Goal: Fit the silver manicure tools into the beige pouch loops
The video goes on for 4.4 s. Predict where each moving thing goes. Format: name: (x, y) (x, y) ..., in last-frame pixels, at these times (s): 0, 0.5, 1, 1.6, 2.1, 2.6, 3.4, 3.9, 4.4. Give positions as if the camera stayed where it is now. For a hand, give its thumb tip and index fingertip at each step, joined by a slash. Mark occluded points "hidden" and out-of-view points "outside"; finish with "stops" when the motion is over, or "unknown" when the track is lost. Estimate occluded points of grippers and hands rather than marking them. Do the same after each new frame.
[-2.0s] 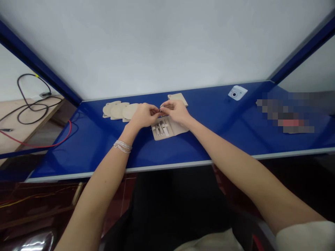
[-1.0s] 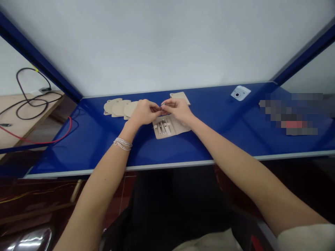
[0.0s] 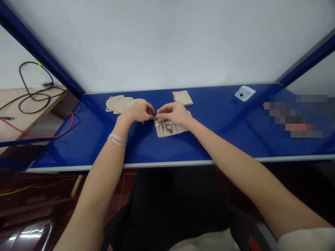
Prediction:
beige manicure pouch: (172, 125) (172, 125) (172, 122) (178, 121) (178, 122) (178, 122) (175, 122) stops
small silver manicure tool: (158, 114) (158, 115) (160, 110) (163, 108) stops
left hand: (155, 119)/(154, 117) (153, 119)/(155, 117) (159, 111)/(157, 110) (160, 119)/(164, 108) (162, 120)/(165, 107) (162, 120)/(164, 109) (160, 119)/(163, 108) (162, 111)/(162, 104) (164, 111)/(163, 109)
right hand: (156, 117)/(157, 114) (158, 119)/(158, 116) (158, 112)/(160, 109) (162, 108)/(163, 106) (164, 108)/(162, 106) (163, 109)/(161, 107) (164, 110)/(162, 109) (167, 109)/(167, 110) (171, 111)/(169, 110)

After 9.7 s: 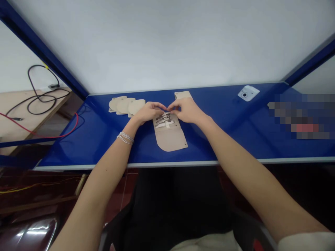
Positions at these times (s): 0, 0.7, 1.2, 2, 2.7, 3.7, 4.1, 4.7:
beige manicure pouch: (169, 131) (169, 131) (169, 131) (169, 131) (172, 128) (172, 128) (170, 111) (173, 115)
small silver manicure tool: (166, 113) (164, 113) (164, 113) (164, 113) (164, 113) (164, 113) (158, 103) (160, 108)
left hand: (164, 113)/(167, 111) (164, 114)/(167, 111) (164, 114)/(166, 111) (165, 112)/(166, 111) (166, 115)/(167, 108) (165, 115)/(166, 107) (160, 105)/(162, 100) (167, 118)/(161, 105)
right hand: (173, 112)/(167, 111) (169, 113)/(165, 112) (168, 112)/(165, 112) (167, 113)/(164, 111) (170, 116)/(169, 111) (169, 111)/(170, 107) (173, 104)/(177, 98) (174, 107)/(174, 105)

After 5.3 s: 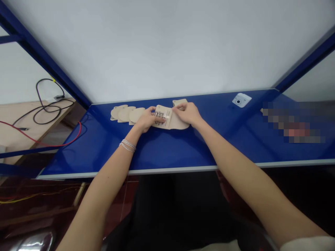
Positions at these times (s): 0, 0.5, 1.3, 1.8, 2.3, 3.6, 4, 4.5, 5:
beige manicure pouch: (171, 119) (163, 117) (165, 126) (165, 126) (165, 128) (161, 112) (162, 112) (184, 99) (185, 104)
beige manicure pouch: (137, 116) (137, 116) (137, 116) (137, 116) (137, 116) (137, 116) (137, 116) (137, 116) (153, 120)
left hand: (166, 122)/(160, 111) (162, 119)/(162, 111) (167, 115)/(166, 118) (168, 114)/(166, 116) (167, 116)/(166, 116) (156, 109)/(155, 106) (157, 110)/(155, 106) (134, 108)/(129, 108) unknown
right hand: (173, 109)/(175, 110) (166, 114)/(168, 111) (166, 115)/(168, 116) (168, 113)/(168, 117) (167, 112)/(170, 117) (167, 118)/(168, 109) (166, 119)/(166, 112) (185, 104)/(186, 102) (187, 110)/(191, 108)

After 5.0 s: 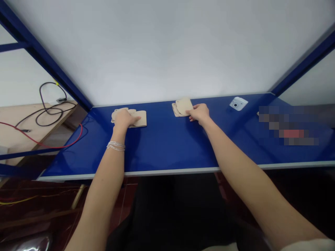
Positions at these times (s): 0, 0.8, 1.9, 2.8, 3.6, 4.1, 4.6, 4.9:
beige manicure pouch: (184, 107) (167, 107) (179, 108) stops
beige manicure pouch: (152, 122) (168, 127) (168, 127) (169, 127) (174, 130) (169, 126) stops
beige manicure pouch: (126, 117) (126, 117) (137, 117) stops
right hand: (186, 113)/(190, 111) (171, 112)/(173, 111) (183, 113)/(187, 107) (168, 118)/(172, 115) (171, 117)/(169, 119) (181, 116)/(181, 112) (175, 122)/(172, 118) (172, 123)/(171, 118)

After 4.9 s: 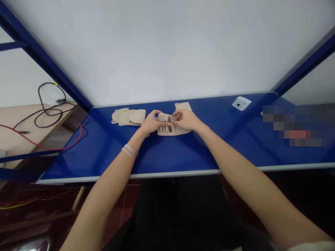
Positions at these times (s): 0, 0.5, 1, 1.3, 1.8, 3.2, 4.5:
left hand: (171, 125)/(163, 115) (169, 126)/(163, 113) (172, 127)/(166, 118) (173, 128)/(168, 118) (172, 132)/(168, 118) (172, 130)/(169, 120) (171, 133)/(169, 121)
right hand: (173, 123)/(172, 118) (172, 123)/(172, 118) (170, 120)/(169, 118) (169, 120)/(167, 120) (169, 122)/(168, 122) (171, 119)/(169, 119) (172, 123)/(165, 121)

